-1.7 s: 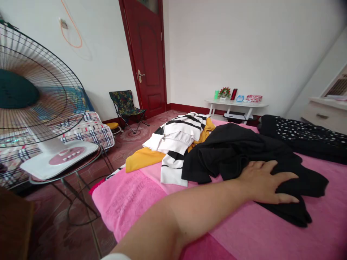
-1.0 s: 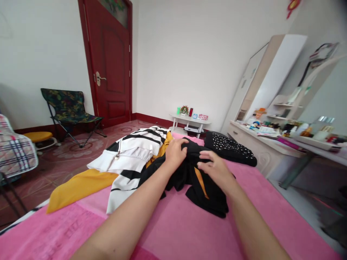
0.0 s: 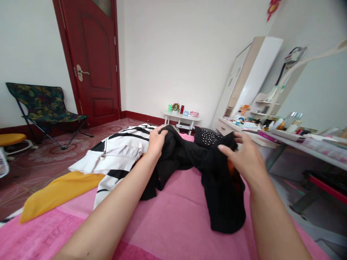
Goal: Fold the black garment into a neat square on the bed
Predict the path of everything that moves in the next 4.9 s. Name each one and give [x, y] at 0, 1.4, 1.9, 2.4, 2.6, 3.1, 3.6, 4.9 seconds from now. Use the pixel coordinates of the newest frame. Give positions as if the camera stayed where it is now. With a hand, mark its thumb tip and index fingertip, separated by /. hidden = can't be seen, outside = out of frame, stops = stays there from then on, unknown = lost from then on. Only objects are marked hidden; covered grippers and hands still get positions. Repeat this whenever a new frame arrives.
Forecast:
black long-sleeved top with orange lining: [198, 157] [227, 149] [233, 143] [211, 155] [209, 167] [211, 174] [191, 200] [190, 191]
left hand: [167, 132]/[170, 128] [177, 156]/[176, 150] [137, 102]/[130, 95] [158, 121]/[159, 114] [171, 158]/[182, 149] [200, 201]/[212, 209] unknown

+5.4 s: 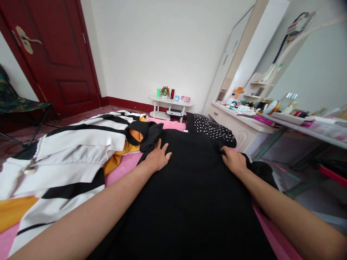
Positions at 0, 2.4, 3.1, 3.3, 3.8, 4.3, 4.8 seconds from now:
black long-sleeved top with orange lining: [187, 195] [182, 259] [173, 201] [175, 203] [175, 215] [172, 214] [184, 214]
left hand: [171, 152]/[167, 144] outside [133, 128]/[134, 125] [133, 116]/[131, 113] [190, 159]/[200, 140] outside/[85, 253] outside
right hand: [225, 152]/[223, 148] outside/[233, 230] [165, 171]/[165, 162] [165, 173]/[162, 166] [170, 174]/[164, 166] [167, 149]/[171, 142] [185, 139]/[189, 132]

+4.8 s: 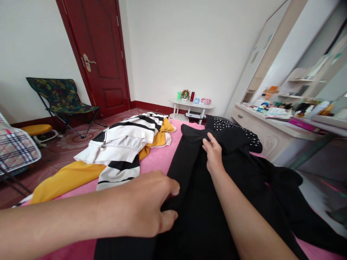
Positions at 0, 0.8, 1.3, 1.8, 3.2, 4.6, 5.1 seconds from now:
black long-sleeved top with orange lining: [201, 195] [204, 187] [210, 185] [213, 184] [204, 197] [218, 220] [220, 200]
left hand: [174, 215]/[166, 209] [201, 151]/[201, 142] [200, 157]/[196, 147] [201, 157]/[197, 148] [201, 158]/[195, 146] [196, 169]/[197, 160] [201, 162]/[201, 153]
right hand: [204, 138]/[208, 133] [223, 149]/[219, 149] [226, 142]/[232, 144] [254, 157]/[258, 155] [194, 142]/[196, 138] outside [243, 153]/[241, 149]

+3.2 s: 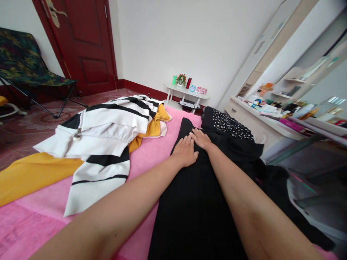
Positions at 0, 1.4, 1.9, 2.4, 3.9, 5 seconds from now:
black long-sleeved top with orange lining: [198, 191] [220, 227] [216, 198] [217, 190] [202, 186] [200, 201]
left hand: [199, 153]/[193, 140] [195, 165]/[194, 155] [199, 158]/[199, 148] [199, 158]/[200, 148] [184, 132]/[184, 127] [186, 158]/[195, 150]
right hand: [191, 135]/[193, 131] outside [248, 153]/[245, 149] unknown

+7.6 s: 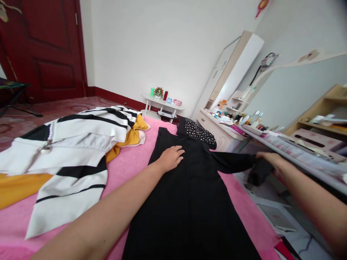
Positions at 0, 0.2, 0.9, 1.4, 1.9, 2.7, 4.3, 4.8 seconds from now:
black long-sleeved top with orange lining: [184, 191] [189, 199] [187, 209] [191, 201] [177, 194] [172, 180] [175, 211] [173, 189]
left hand: [183, 158]/[185, 152] [193, 169]/[197, 167] [175, 158]/[182, 150] [176, 135]/[185, 130] [156, 121]/[165, 119] [186, 165]/[184, 150] [185, 172]/[182, 157] [182, 168]/[181, 158]

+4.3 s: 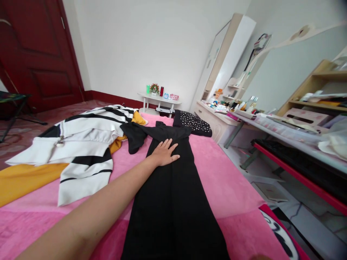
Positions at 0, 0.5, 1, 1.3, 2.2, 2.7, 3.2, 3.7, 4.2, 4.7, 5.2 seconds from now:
black long-sleeved top with orange lining: [173, 188] [171, 171] [163, 171] [164, 170] [167, 178] [166, 178] [170, 187] [171, 169] [176, 171] [167, 179] [172, 164]
left hand: [180, 156]/[177, 144] [177, 152]/[176, 145] [143, 123]/[147, 120] [134, 132]/[127, 118] [167, 160]/[170, 162] [179, 158]/[180, 144] [197, 167]/[202, 168] [202, 206]/[227, 235] [175, 236]/[186, 212] [180, 163]/[182, 161] [169, 144]/[171, 139]

